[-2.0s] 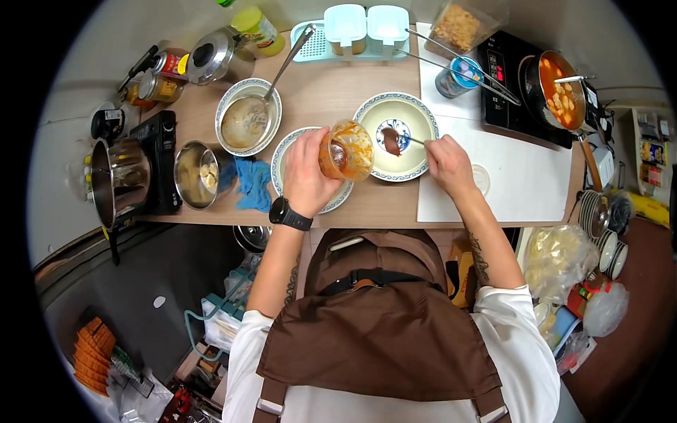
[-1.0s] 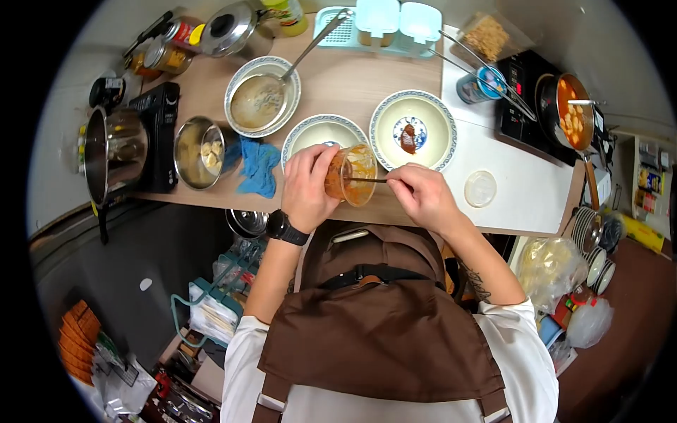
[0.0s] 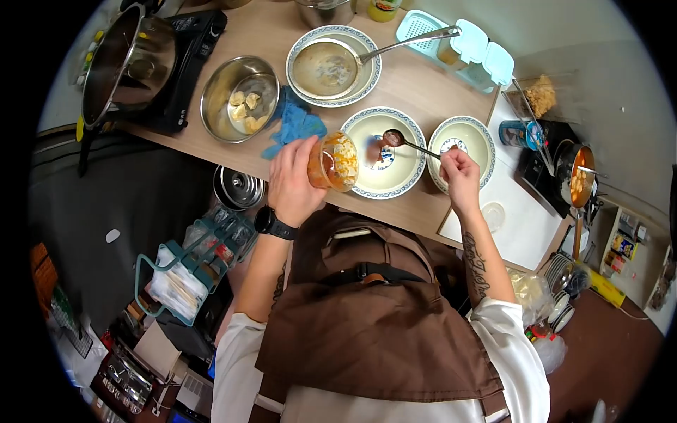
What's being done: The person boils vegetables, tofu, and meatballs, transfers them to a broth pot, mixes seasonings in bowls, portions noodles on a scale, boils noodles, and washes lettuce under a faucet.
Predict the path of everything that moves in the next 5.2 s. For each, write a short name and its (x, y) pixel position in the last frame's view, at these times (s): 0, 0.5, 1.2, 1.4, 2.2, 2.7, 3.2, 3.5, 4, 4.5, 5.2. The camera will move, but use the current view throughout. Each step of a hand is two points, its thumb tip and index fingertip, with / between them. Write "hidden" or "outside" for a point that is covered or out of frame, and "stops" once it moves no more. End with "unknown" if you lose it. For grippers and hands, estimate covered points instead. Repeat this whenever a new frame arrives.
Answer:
clear plastic cup of red sauce: (333, 162) (403, 183) (459, 148) (455, 121) (425, 7) (434, 14) stops
small dark sauce spoon: (410, 145) (414, 204) hidden hidden hidden (439, 12) stops
round clear plastic lid: (493, 218) (493, 218) (471, 148) (464, 121) (428, 3) (438, 10) stops
yellow powder container with pale blue flip lid: (464, 45) (464, 45) (464, 45) (464, 45) (464, 45) (482, 61) (429, 146) (424, 169) (430, 160) (428, 158) (416, 167)
small powder-coated spoon: hidden hidden hidden hidden hidden hidden (468, 146) (460, 185) (468, 163) (450, 168) (427, 174)
left hand: (323, 176)/(316, 136) (393, 191)/(410, 151) (453, 164)/(464, 125) (457, 131)/(461, 96) (451, 115)/(439, 83) (478, 81)/(475, 88) (413, 195)/(420, 184) (405, 221)/(413, 206) (400, 204)/(406, 195) (397, 203)/(402, 194) (384, 208)/(390, 196)
right hand: (443, 157)/(440, 159) (463, 214)/(479, 195) (463, 171)/(485, 128) (453, 133)/(478, 95) (416, 15)/outside (528, 105)/(532, 91) (474, 161)/(479, 146) (468, 204)/(476, 200) (480, 180)/(481, 175) (461, 180)/(462, 179) (440, 190)/(439, 180)

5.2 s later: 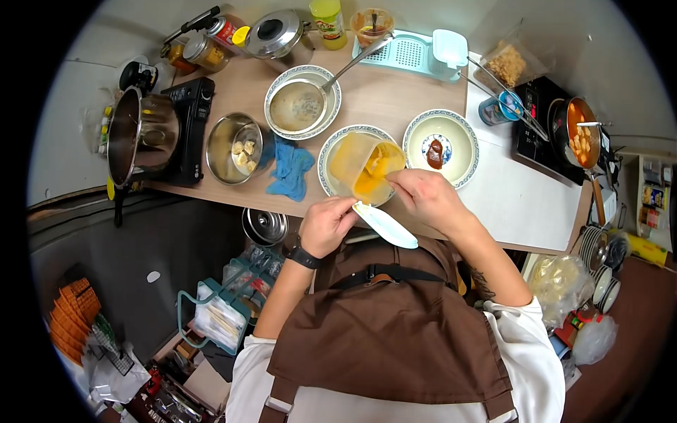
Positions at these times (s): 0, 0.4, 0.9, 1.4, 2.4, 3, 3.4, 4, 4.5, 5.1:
yellow powder container with pale blue flip lid: (366, 168) (321, 164) (348, 167) (368, 154) (410, 78) (415, 34) (413, 40) stops
small powder-coated spoon: (380, 172) (379, 163) (370, 172) (418, 158) hidden hidden hidden hidden hidden hidden
long metal tongs: (509, 102) (509, 102) (509, 102) (509, 102) (500, 95) (510, 203) (515, 208) stops
blue salt shaker: (500, 109) (500, 109) (500, 109) (500, 109) (500, 109) (500, 109) (506, 108) (488, 142) (479, 143) (480, 151)
left hand: (354, 212)/(357, 200) (318, 208)/(317, 196) (341, 211)/(341, 198) (358, 197)/(358, 184) (393, 108)/(393, 114) (414, 55)/(413, 62) (398, 122)/(398, 114) (409, 103)/(399, 92) (414, 74)/(399, 65) (333, 176)/(328, 165)
right hand: (397, 184)/(393, 174) (416, 170)/(408, 165) (402, 185)/(396, 177) (454, 166)/(444, 164) (529, 122)/(532, 103) (522, 229)/(531, 218) (493, 117)/(525, 104) (484, 154)/(475, 125) (476, 154)/(464, 123) (477, 169)/(482, 129)

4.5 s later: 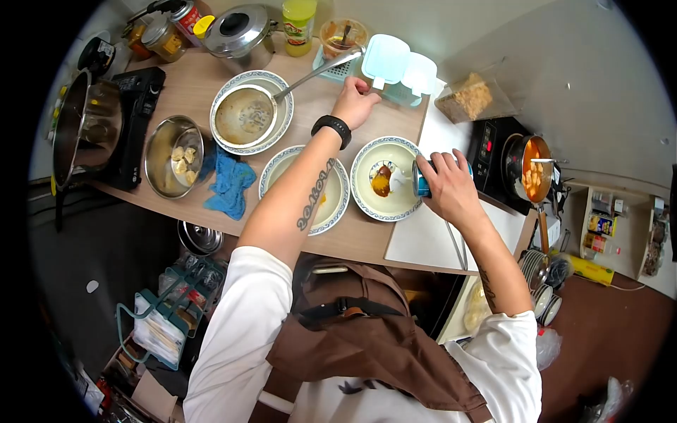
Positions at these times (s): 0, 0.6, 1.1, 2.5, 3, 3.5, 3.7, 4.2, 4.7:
long metal tongs: (459, 244) (459, 244) (459, 244) (459, 244) (459, 244) (458, 232) (448, 293) (301, 402) outside
blue salt shaker: (434, 179) (434, 187) (352, 198) (390, 198) (460, 148) (456, 153) (456, 153) hidden hidden
left hand: (376, 97)/(361, 85) (277, 202)/(272, 190) (272, 224)/(263, 203) (266, 243)/(264, 234) (321, 262)/(318, 253) (328, 264)/(328, 256) (330, 275)/(331, 268) (355, 369)/(357, 364) outside
right hand: (429, 190)/(422, 158) (429, 205)/(440, 166) (349, 217)/(339, 180) (376, 223)/(401, 173) (450, 162)/(479, 145) (463, 263)/(469, 258) (429, 324)/(433, 322) (291, 404)/(290, 402) outside

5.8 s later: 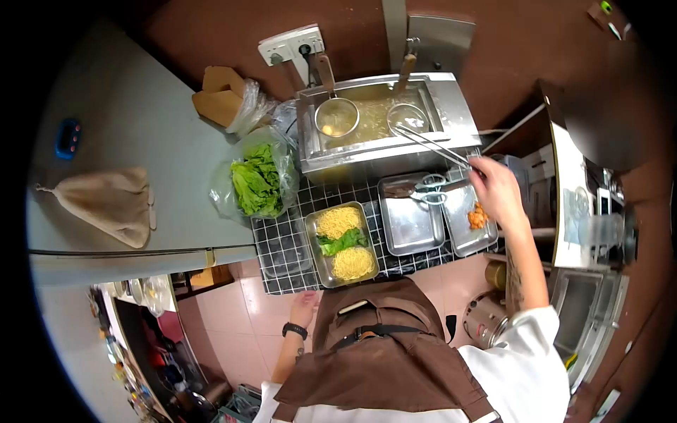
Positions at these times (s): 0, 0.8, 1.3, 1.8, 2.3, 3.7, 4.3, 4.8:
long metal tongs: (437, 147) (362, 118) (422, 230) (428, 233) (428, 224) hidden hidden hidden
left hand: (315, 297)/(314, 294) (296, 295)/(297, 294) (251, 210)/(239, 204) (282, 221)/(265, 211) (255, 203)/(240, 197) (315, 354)/(311, 356) (262, 391)/(266, 390) (236, 379)/(242, 378)
right hand: (471, 174)/(473, 165) (394, 126)/(396, 126) (430, 257)/(436, 249) (442, 255)/(448, 248) (427, 242)/(437, 233) (375, 300)/(377, 293) (253, 327)/(253, 314) (116, 271)/(116, 268)

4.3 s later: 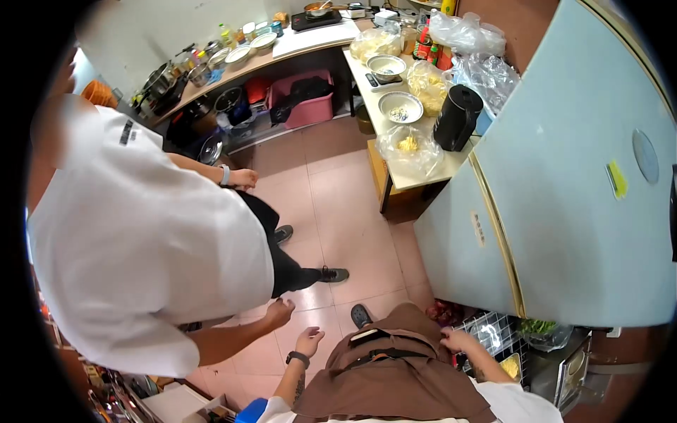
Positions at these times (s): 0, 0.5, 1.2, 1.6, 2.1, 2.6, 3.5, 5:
clear plastic bag of thin yellow noodles: (428, 85) (423, 81) (432, 91) (435, 97) (430, 81) stops
handful of thin yellow noodles: hidden hidden hidden hidden hidden (431, 75) (389, 44) (389, 47)
blue-patterned white bowl: (386, 67) (386, 67) (386, 67) (386, 67) (386, 67) (386, 67) (386, 67) (389, 49)
left hand: (324, 333)/(318, 328) (314, 280)/(313, 282) (315, 234)/(312, 238) (288, 189)/(287, 192) (377, 64)/(383, 64) (428, 69)/(436, 69) (372, 58)/(367, 62) (373, 47)/(378, 46)
right hand: (435, 338)/(439, 327) (424, 78)/(425, 78) (438, 91)/(441, 90) (443, 91)/(448, 93) (425, 81)/(435, 83) (434, 84)/(444, 87) (389, 47)/(394, 48) (383, 53)/(397, 52)

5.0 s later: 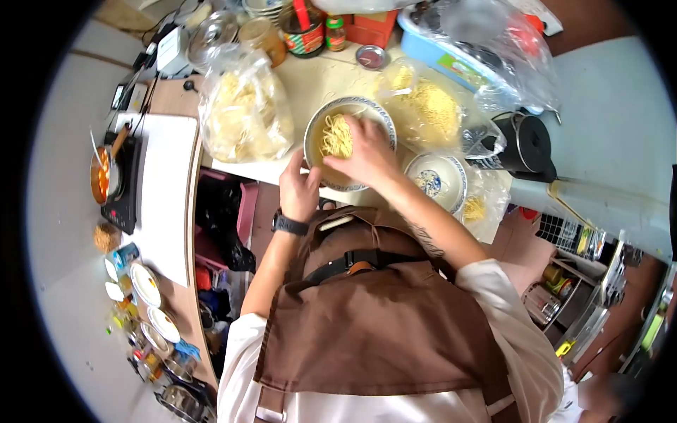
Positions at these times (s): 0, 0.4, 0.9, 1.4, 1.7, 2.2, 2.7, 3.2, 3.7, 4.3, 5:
handful of thin yellow noodles: (338, 136) (394, 140) (432, 109) (432, 109) (432, 109) (429, 102) (437, 106) (468, 112) (376, 133) (335, 132) (335, 132)
blue-patterned white bowl: (349, 144) (345, 147) (329, 131) stops
left hand: (313, 167)/(310, 151) (316, 172)/(313, 160) (302, 153)/(301, 142) (288, 168)/(292, 165) (289, 194)/(291, 190) (314, 160)/(306, 149) (306, 196)/(307, 193) (307, 198)/(307, 196) (302, 207)/(303, 204) (292, 219)/(293, 216) (300, 216)/(300, 210)
right hand: (338, 155)/(350, 122) (394, 144)/(387, 120) (422, 127)/(418, 111) (362, 190)/(340, 172) (381, 176)/(373, 169) (429, 117)/(438, 100) (445, 116)/(450, 99) (476, 113)/(474, 94) (383, 137)/(377, 107) (433, 109)/(435, 103) (420, 106)/(424, 104)

